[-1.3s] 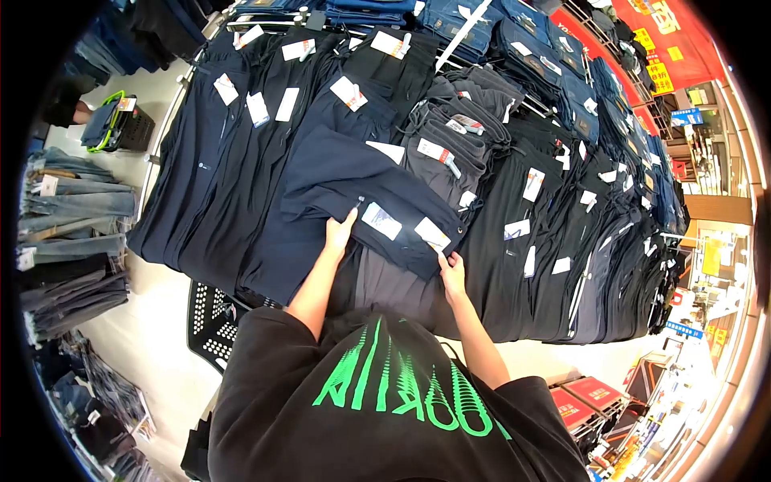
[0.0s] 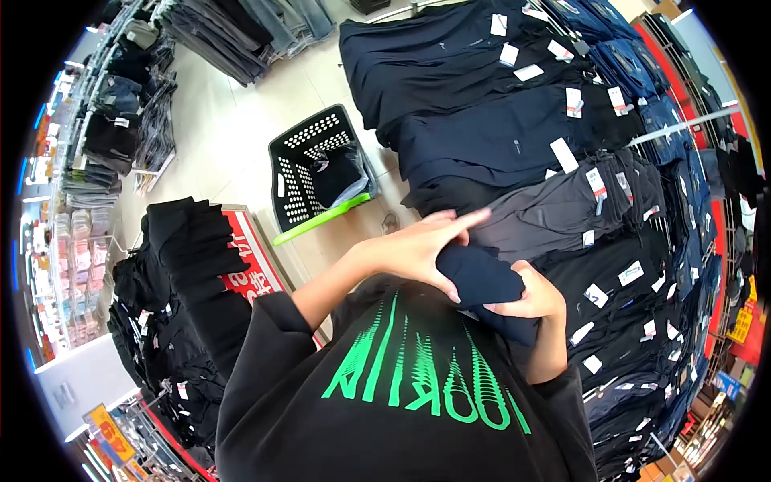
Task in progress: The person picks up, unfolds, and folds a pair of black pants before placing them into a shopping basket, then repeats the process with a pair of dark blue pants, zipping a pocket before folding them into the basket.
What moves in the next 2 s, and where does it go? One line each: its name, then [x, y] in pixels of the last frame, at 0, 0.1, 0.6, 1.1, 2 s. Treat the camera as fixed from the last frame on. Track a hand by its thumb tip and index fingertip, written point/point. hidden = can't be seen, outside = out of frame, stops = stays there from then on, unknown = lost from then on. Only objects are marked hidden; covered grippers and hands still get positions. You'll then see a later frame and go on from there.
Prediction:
dark blue pants: [484, 280] [464, 271] [352, 172] [274, 126] [323, 148]
left hand: [454, 299]/[485, 218] [423, 292]/[457, 234] [337, 186]/[338, 180] [250, 109]/[258, 110] [324, 209]/[324, 210]
right hand: [492, 305]/[495, 295] [472, 298]/[477, 288] [354, 171]/[354, 148] [392, 197]/[395, 192] [417, 230]/[421, 230]

